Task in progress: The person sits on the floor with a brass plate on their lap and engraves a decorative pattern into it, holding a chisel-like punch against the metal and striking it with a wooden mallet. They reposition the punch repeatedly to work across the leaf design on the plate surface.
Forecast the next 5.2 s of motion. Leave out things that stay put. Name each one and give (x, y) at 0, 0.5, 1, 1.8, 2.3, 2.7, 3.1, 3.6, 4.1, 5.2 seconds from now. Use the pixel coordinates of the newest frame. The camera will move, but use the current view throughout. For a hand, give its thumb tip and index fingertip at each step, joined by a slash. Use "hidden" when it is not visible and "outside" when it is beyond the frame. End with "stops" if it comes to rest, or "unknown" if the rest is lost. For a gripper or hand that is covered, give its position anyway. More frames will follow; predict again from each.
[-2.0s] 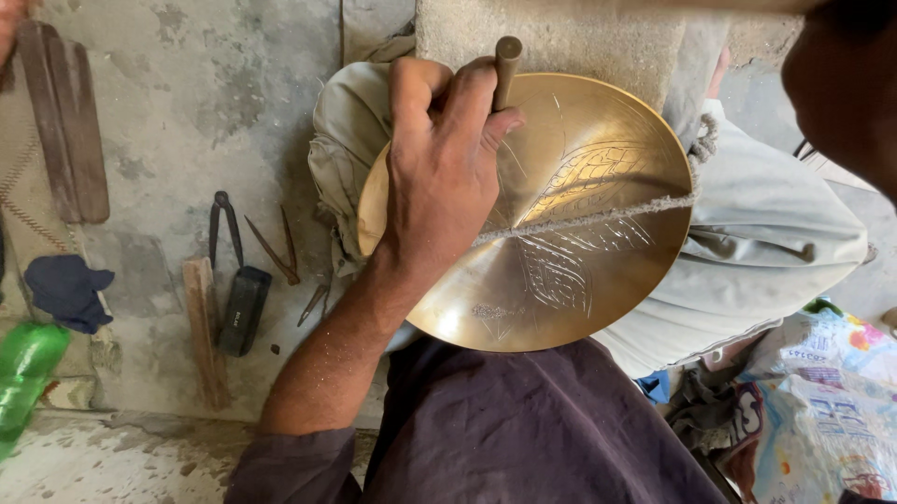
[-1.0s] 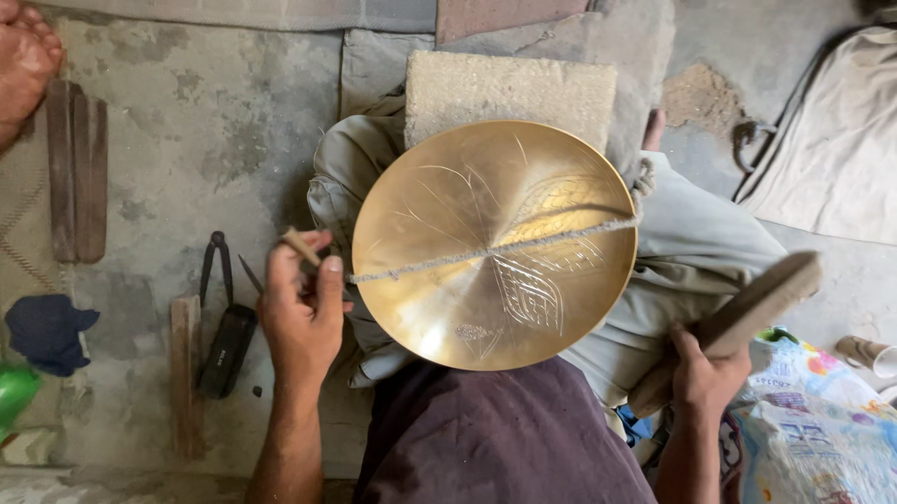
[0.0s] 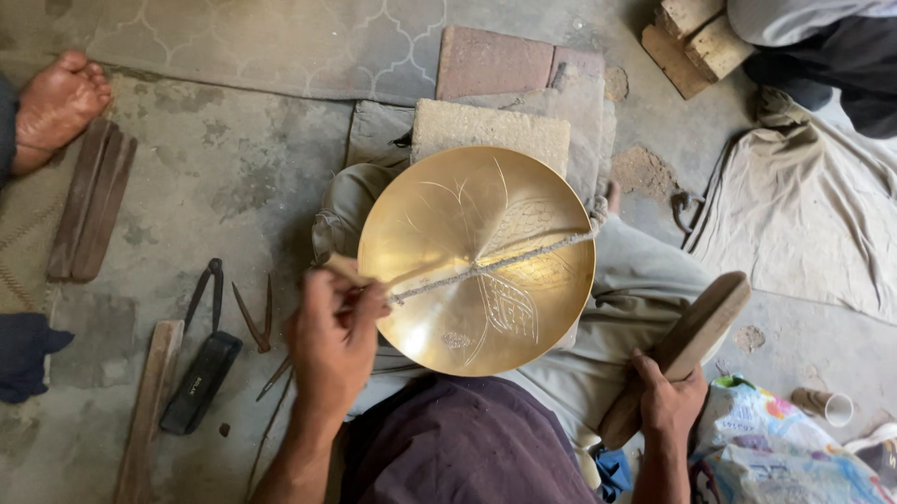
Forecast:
metal engraving punch: (356, 277) (462, 148) (464, 153) (474, 165) (478, 160) (481, 157) (489, 169) (495, 167) (490, 168) (502, 181)
wooden bar mallet: (678, 357) (712, 301) (606, 82) (588, 90) (570, 117) (600, 99) (574, 119) (573, 126) (568, 101) (618, 130)
left hand: (378, 284)/(360, 267) (490, 151)/(469, 141) (493, 151)/(471, 149) (497, 162)/(477, 153) (502, 165)/(484, 161) (505, 165)/(482, 152) (508, 172)/(484, 160) (510, 176)/(487, 153) (509, 183)/(486, 158) (515, 199)/(498, 167)
right hand: (637, 344)/(654, 339) (663, 305)/(685, 297) (652, 131)/(687, 60) (676, 127)/(635, 79) (654, 113)/(611, 59) (680, 136)/(632, 69) (670, 133)/(633, 74) (655, 156)/(647, 118) (649, 125)/(621, 79) (641, 165)/(645, 125)

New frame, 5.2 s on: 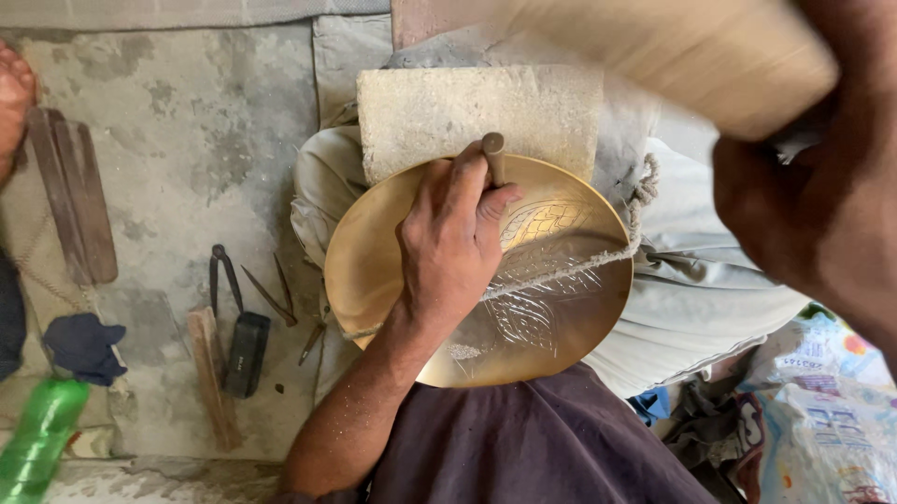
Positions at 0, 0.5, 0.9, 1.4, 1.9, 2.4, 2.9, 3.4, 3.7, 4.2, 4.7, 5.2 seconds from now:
metal engraving punch: (495, 162) (502, 168) (511, 185) (534, 185) (543, 189) (541, 193) (542, 198) (540, 198) (538, 200) (535, 204) (532, 210) (522, 217)
wooden bar mallet: (687, 56) (669, 84) (649, 136) (697, 124) (786, 145) (838, 121) (852, 133) (855, 108) (814, 88) (822, 73) (838, 104) (835, 130)
left hand: (517, 186)/(486, 145) (522, 195)/(494, 155) (528, 203)/(509, 156) (533, 214)/(538, 164) (530, 218)/(538, 182) (532, 223)/(535, 189) (528, 223)/(537, 190) (525, 227)/(535, 190) (522, 227)/(532, 191) (519, 233)/(528, 200) (515, 241)/(524, 204) (510, 246)/(512, 214)
right hand: (720, 125)/(739, 40) (762, 135)/(726, 58) (777, 151)/(778, 56) (748, 182)/(797, 104) (735, 214)/(780, 142) (737, 190)/(769, 141) (743, 183)/(780, 121) (731, 186)/(759, 151) (724, 193)/(755, 140) (720, 204)/(752, 144) (717, 210)/(743, 165) (712, 212)/(754, 171)

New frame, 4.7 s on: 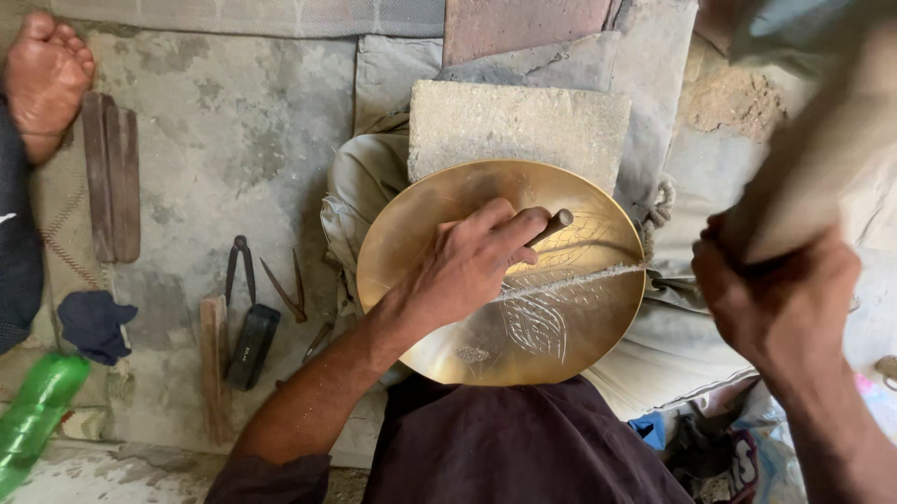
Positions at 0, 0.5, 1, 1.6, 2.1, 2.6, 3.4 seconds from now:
metal engraving punch: (547, 230) (537, 235) (481, 240) (353, 234) (537, 144) (563, 150) (569, 153)
wooden bar mallet: (810, 161) (808, 182) (694, 255) (765, 360) (804, 352) (869, 278) (793, 231)
left hand: (529, 257)/(540, 223) (523, 261)/(528, 231) (500, 254)/(494, 233) (387, 247)/(363, 218) (556, 170)/(550, 114) (557, 173)/(579, 129) (547, 168)/(575, 133)
right hand: (709, 242)/(732, 205) (704, 243)/(741, 211) (737, 290)/(751, 244) (707, 365)/(738, 359) (731, 358)/(770, 342) (744, 284)/(890, 254) (730, 243)/(798, 197)

